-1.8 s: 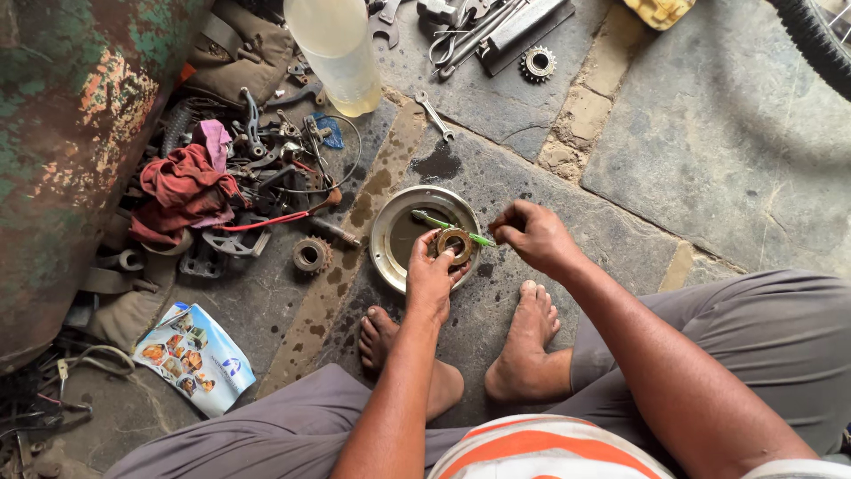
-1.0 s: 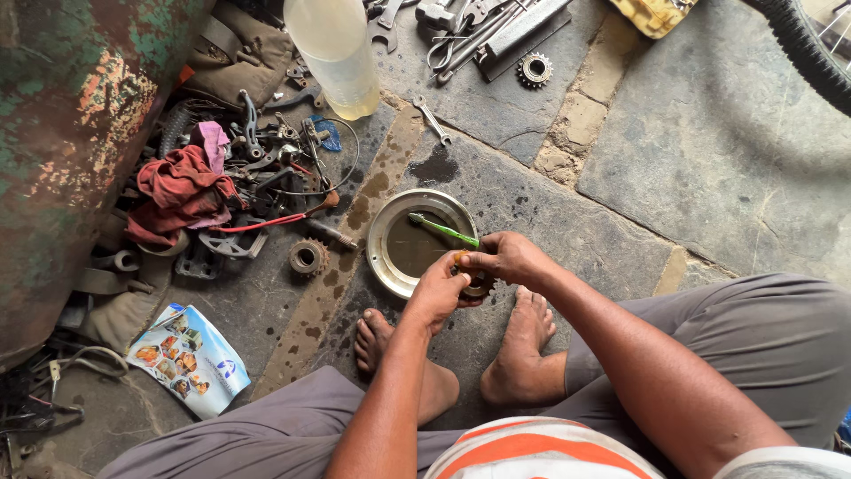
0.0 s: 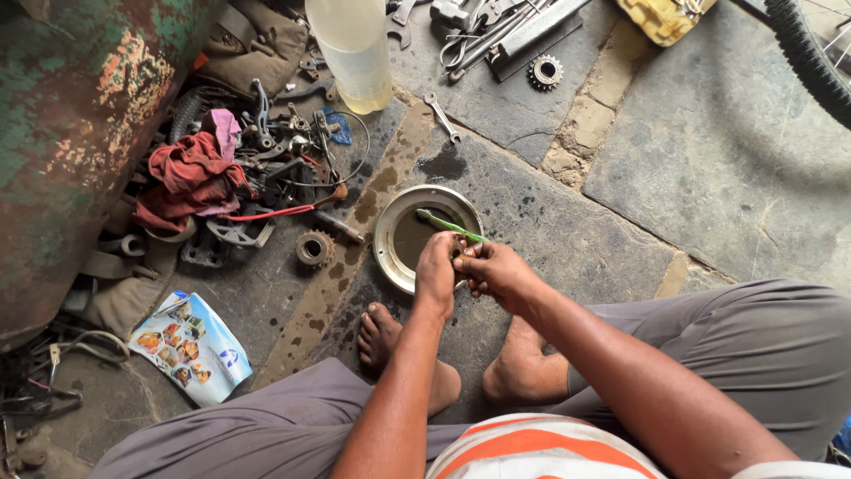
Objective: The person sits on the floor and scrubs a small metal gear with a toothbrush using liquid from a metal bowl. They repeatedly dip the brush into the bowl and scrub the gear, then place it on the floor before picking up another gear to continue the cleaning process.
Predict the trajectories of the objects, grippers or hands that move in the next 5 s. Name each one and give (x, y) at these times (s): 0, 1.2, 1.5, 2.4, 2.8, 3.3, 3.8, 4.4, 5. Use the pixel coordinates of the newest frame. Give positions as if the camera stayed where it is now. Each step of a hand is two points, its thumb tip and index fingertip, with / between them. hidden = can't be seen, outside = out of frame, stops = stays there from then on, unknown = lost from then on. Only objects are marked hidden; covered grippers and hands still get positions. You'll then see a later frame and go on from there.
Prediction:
right hand: (456, 259)/(462, 262) (457, 273)/(467, 274) (467, 250)/(474, 241) (461, 263)/(471, 261) (479, 238)/(485, 231) (485, 252)/(492, 255) (466, 258)/(474, 264) (452, 269)/(462, 279) (458, 268)/(462, 256)

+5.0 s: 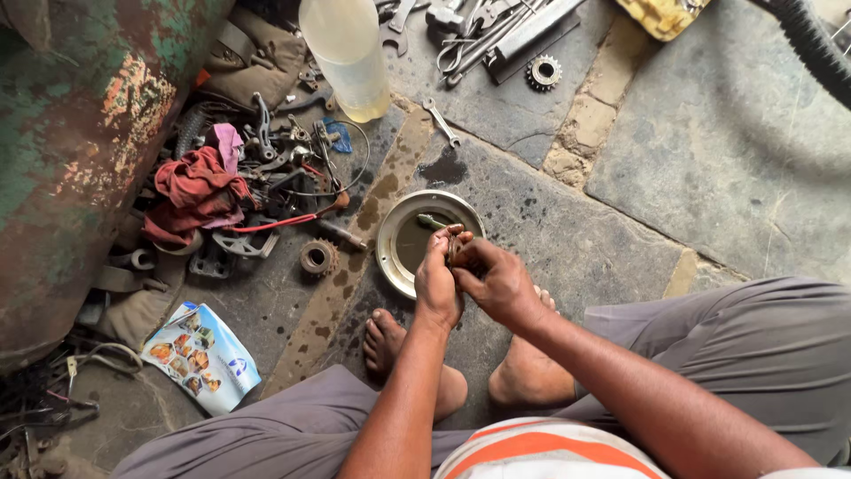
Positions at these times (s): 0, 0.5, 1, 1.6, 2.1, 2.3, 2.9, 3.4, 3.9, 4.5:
small round metal freewheel gear: (453, 253) (463, 258) (444, 253) (462, 256) (460, 254) (462, 261) (464, 259) (465, 270) (469, 267) (471, 250)
left hand: (440, 239)/(456, 226) (450, 241)/(471, 228) (429, 234)/(451, 226) (479, 250)/(478, 241) (476, 253)/(474, 248) (461, 234)/(469, 234) (452, 232)/(475, 242) (459, 244)/(476, 248) (464, 246)/(479, 250) (474, 262)/(469, 238)
right hand: (456, 270)/(460, 259) (463, 245)/(465, 244) (491, 237)/(481, 222) (495, 240)/(501, 234) (485, 249)/(483, 231) (493, 238)/(491, 237) (472, 271)/(461, 262) (474, 275)/(467, 268) (480, 264)/(475, 254) (488, 246)/(487, 235)

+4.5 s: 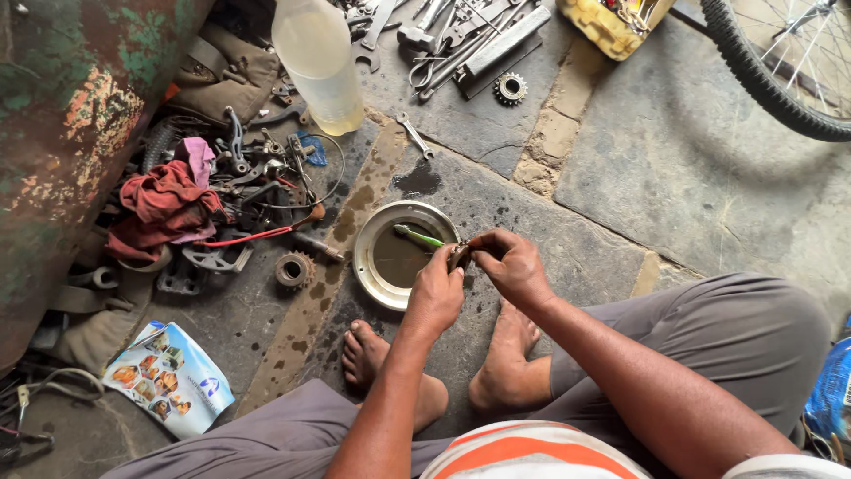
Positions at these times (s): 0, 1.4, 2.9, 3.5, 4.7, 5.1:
right hand: (473, 252)/(473, 242) (473, 285)/(458, 267) (481, 251)/(475, 242) (474, 250)/(470, 245) (474, 250)/(471, 241) (473, 253)/(463, 244)

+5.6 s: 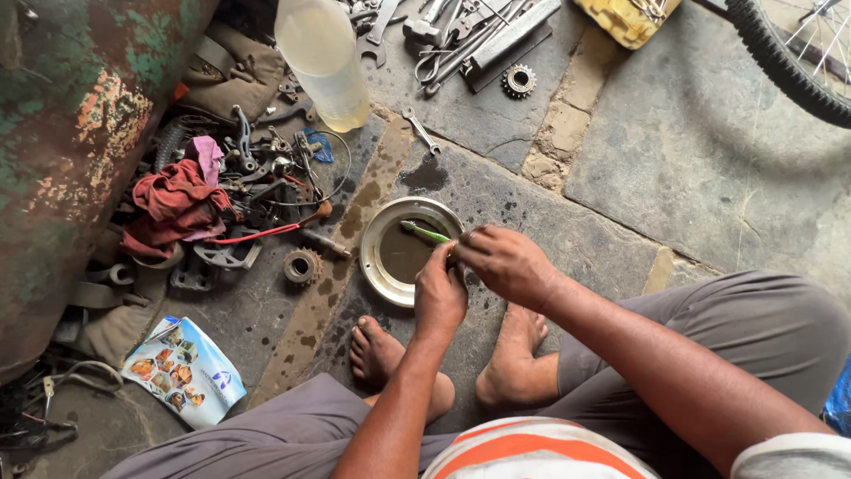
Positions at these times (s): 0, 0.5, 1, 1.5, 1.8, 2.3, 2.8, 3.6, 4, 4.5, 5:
right hand: (471, 270)/(461, 255) (472, 276)/(457, 260) (473, 254)/(468, 249) (474, 250)/(472, 246) (477, 282)/(455, 270) (474, 270)/(467, 266) (483, 275)/(479, 275) (477, 252)/(479, 240) (476, 246)/(474, 241) (473, 246)/(468, 239) (482, 252)/(477, 243)

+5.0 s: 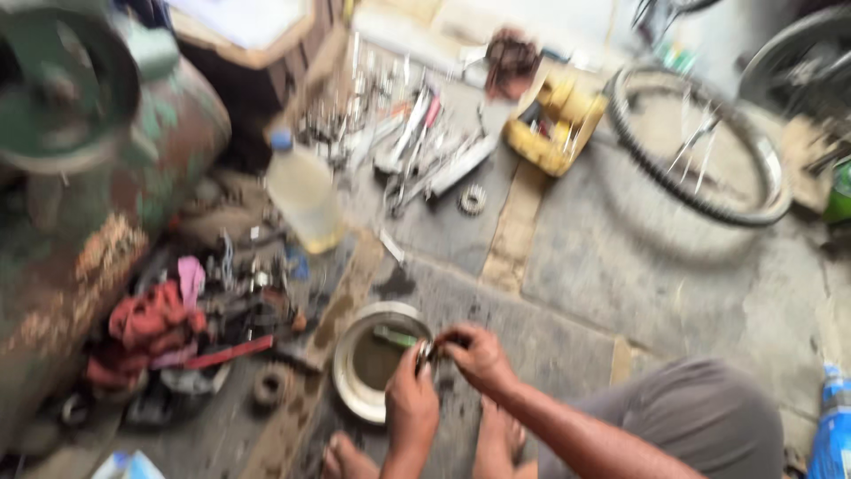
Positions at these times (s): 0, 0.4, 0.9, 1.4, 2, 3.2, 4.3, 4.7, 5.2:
small round metal freewheel gear: (427, 355) (427, 365) (429, 377) (422, 348) (423, 358) (420, 358) (420, 354) (421, 366) (425, 359)
right hand: (444, 339)/(438, 331) (441, 367)/(437, 359) (434, 376)/(429, 366) (440, 336)/(435, 329) (444, 369)/(433, 365) (431, 369)/(425, 353) (433, 361)/(421, 348) (435, 373)/(420, 366) (438, 362)/(429, 361)

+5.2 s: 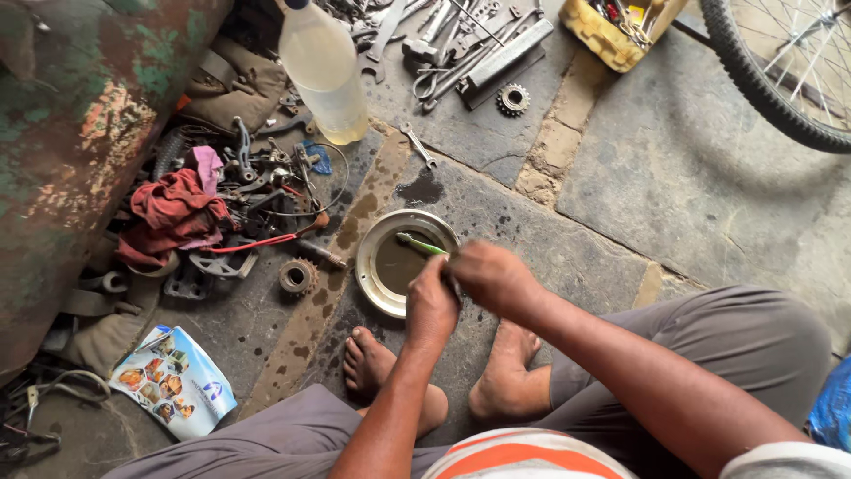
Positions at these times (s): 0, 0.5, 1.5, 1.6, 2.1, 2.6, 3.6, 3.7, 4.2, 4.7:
right hand: (461, 275)/(453, 272) (466, 258)/(464, 250) (463, 257)/(458, 247) (461, 256)/(456, 248) (465, 260)/(461, 252) (465, 259)/(468, 250) (465, 266)/(457, 259) (465, 256)/(461, 248) (457, 276)/(453, 262) (466, 288)/(443, 278)

